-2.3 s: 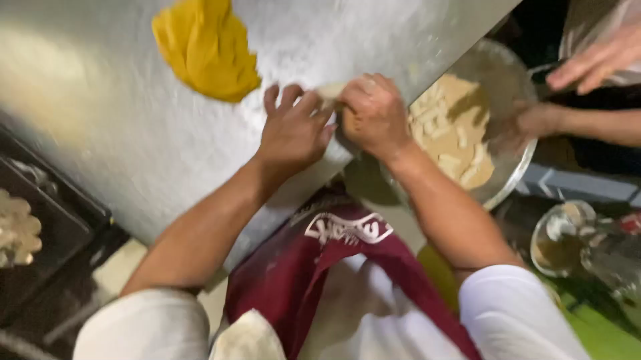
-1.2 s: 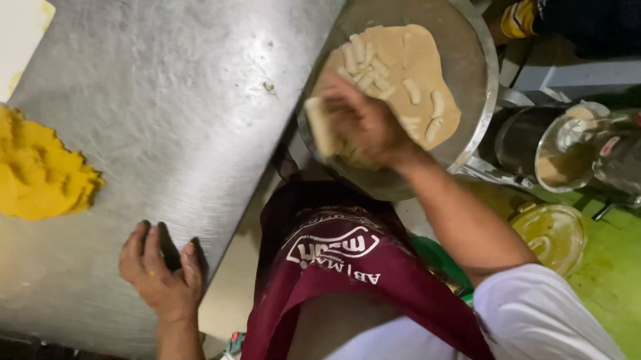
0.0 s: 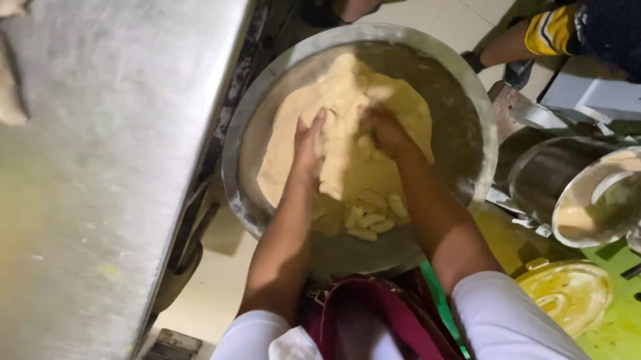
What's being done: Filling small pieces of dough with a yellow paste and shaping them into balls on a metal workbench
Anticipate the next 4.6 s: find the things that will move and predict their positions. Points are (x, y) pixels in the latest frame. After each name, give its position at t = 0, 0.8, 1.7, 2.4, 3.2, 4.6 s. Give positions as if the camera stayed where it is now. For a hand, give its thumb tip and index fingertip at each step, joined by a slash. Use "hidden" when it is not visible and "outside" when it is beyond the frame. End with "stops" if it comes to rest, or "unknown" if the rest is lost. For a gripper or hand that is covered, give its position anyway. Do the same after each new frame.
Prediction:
heap of crumb-coated dough rolls: (353, 165) (335, 173) (336, 179) (318, 157) (316, 175) (316, 175)
left hand: (326, 108)/(310, 105) (312, 128)/(298, 133) (326, 201)/(326, 208) (303, 203)/(292, 192) (357, 203)/(346, 182) (338, 294)/(336, 251)
right hand: (361, 124)/(364, 121) (319, 143)/(317, 119) (382, 200)/(388, 200) (403, 176)/(385, 157) (370, 191)/(352, 164) (427, 252)/(409, 220)

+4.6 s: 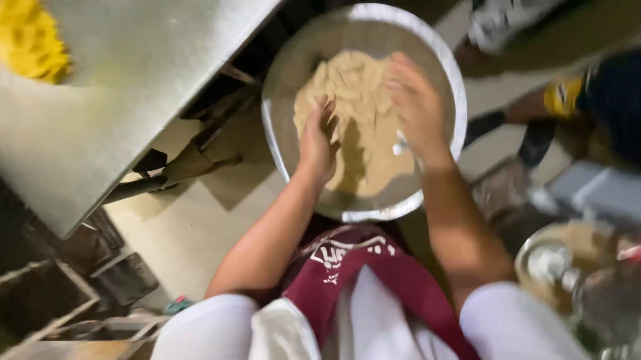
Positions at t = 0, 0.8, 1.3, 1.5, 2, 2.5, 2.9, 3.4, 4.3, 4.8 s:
large lump of yellow paste: (30, 40) (30, 40) (38, 36) (27, 28) outside outside outside (48, 9) stops
white plastic dough scraper: outside outside outside outside (93, 40) (114, 32) (133, 8) stops
small piece of pale dough: hidden hidden hidden hidden hidden hidden outside outside (68, 103) (60, 90)
left hand: (330, 111)/(339, 108) outside outside outside outside (20, 84)/outside outside outside outside (61, 92)/(59, 74)
right hand: (396, 95)/(394, 77) (159, 100)/(161, 90) outside outside (48, 26)/(57, 8) (56, 12)/outside outside outside (53, 98)/(73, 88) (10, 24)/(9, 23)

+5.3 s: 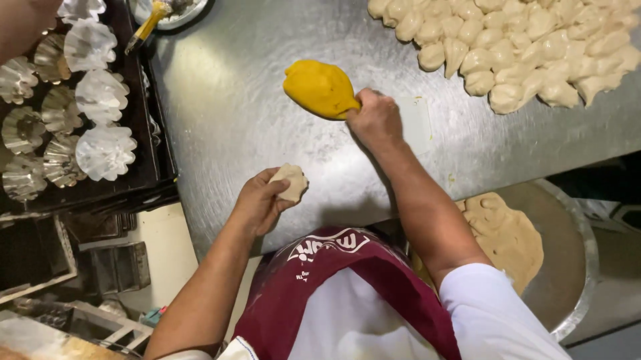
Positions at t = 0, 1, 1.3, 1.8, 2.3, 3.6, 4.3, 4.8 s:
small piece of pale dough: (289, 183) (340, 175) (357, 174) (335, 175) (334, 179) (340, 196) (375, 224) (401, 245)
pinch of yellow paste: (355, 104) (340, 177) hidden hidden hidden hidden hidden hidden
left hand: (289, 181)/(288, 170) (344, 197)/(337, 154) (353, 176)/(352, 169) (351, 224)/(347, 191) (334, 232)/(338, 200) (333, 221)/(337, 198) (254, 224)/(258, 218) (258, 197)/(259, 190)
right hand: (352, 111)/(359, 104) (347, 186)/(343, 168) (361, 180)/(360, 167) (343, 164)/(338, 138) (337, 191)/(336, 172) (342, 210)/(337, 201) (305, 193)/(323, 162) (395, 240)/(402, 225)

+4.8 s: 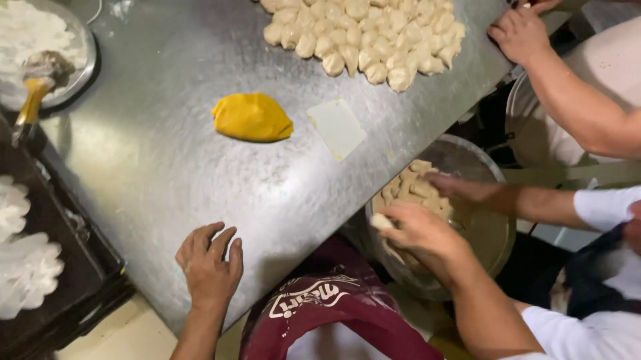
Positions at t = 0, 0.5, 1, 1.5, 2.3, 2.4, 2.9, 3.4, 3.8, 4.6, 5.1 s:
small piece of pale dough: (401, 78) (401, 66) (305, 206) (266, 209) (248, 185) (260, 176) (283, 183) (306, 165) (307, 174) (310, 182) (308, 183)
pinch of yellow paste: hidden hidden hidden hidden (292, 129) (281, 146) (286, 181) hidden hidden hidden (312, 187)
left hand: (236, 238)/(235, 231) (239, 215)/(238, 212) (235, 239)/(231, 231) (280, 219)/(270, 215) (247, 185)/(244, 181) (251, 172)/(258, 173) (288, 184)/(280, 168) (311, 174)/(305, 169) (302, 180)/(296, 178) (339, 223)/(328, 190) (316, 222)/(313, 197)
right hand: (375, 220)/(374, 206) (408, 81)/(407, 75) (316, 204)/(320, 204) (252, 185)/(245, 170) (293, 128)/(293, 111) (280, 147)/(284, 131) (294, 174)/(291, 171) (314, 170)/(316, 170) (320, 178)/(313, 163) (265, 157)/(259, 121) (318, 224)/(318, 198)

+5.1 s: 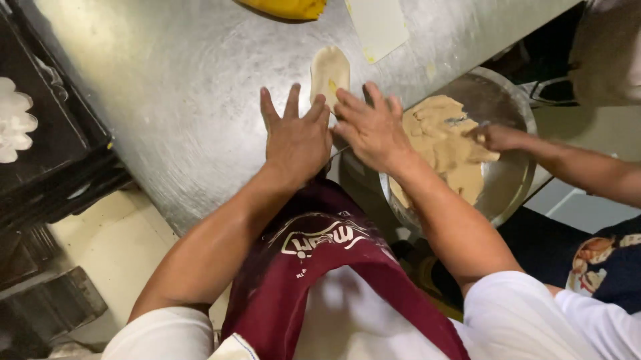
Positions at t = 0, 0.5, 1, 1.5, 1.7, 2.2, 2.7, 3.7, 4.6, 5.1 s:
small piece of pale dough: (330, 78) (343, 75) (339, 76) (340, 95) (340, 97) (362, 108) (385, 119) hidden hidden hidden
small piece of pale dough: hidden hidden hidden hidden hidden hidden hidden (346, 87) (296, 94) (317, 76)
pinch of yellow paste: hidden hidden hidden hidden hidden hidden hidden hidden outside (313, 75)
left hand: (329, 129)/(331, 100) (334, 135)/(332, 102) (333, 105)/(339, 85) (332, 138)/(333, 106) (334, 136)/(333, 103) (268, 147)/(264, 129) (267, 132)/(258, 116) (262, 147)/(260, 121) (293, 85)/(295, 84) (313, 70)/(313, 57)
right hand: (332, 132)/(336, 103) (350, 132)/(349, 108) (345, 94)/(340, 88) (347, 114)/(339, 108) (341, 115)/(337, 102) (294, 145)/(313, 97) (376, 127)/(378, 106) (315, 91)/(322, 71) outside (341, 69)/(325, 36)

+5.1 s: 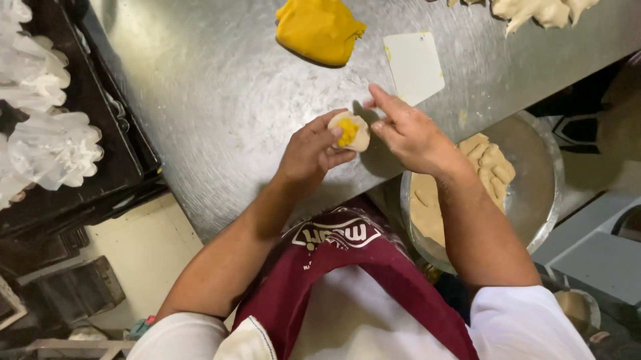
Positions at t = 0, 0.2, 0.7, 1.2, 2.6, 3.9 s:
small piece of pale dough: (350, 132) (355, 134) (376, 110) (370, 116) (365, 109) (367, 122)
pinch of yellow paste: (347, 131) (353, 132) (373, 110) (364, 127) (361, 127) hidden
left hand: (347, 130)/(346, 112) (357, 136)/(350, 113) (377, 125)/(369, 95) (371, 130)/(376, 109) (353, 161)/(360, 131) (354, 148)/(362, 123)
right hand: (374, 129)/(361, 98) (373, 124)/(368, 124) (395, 107)/(384, 103) (383, 114)/(380, 93) (358, 161)/(361, 138) (369, 139)/(362, 129)

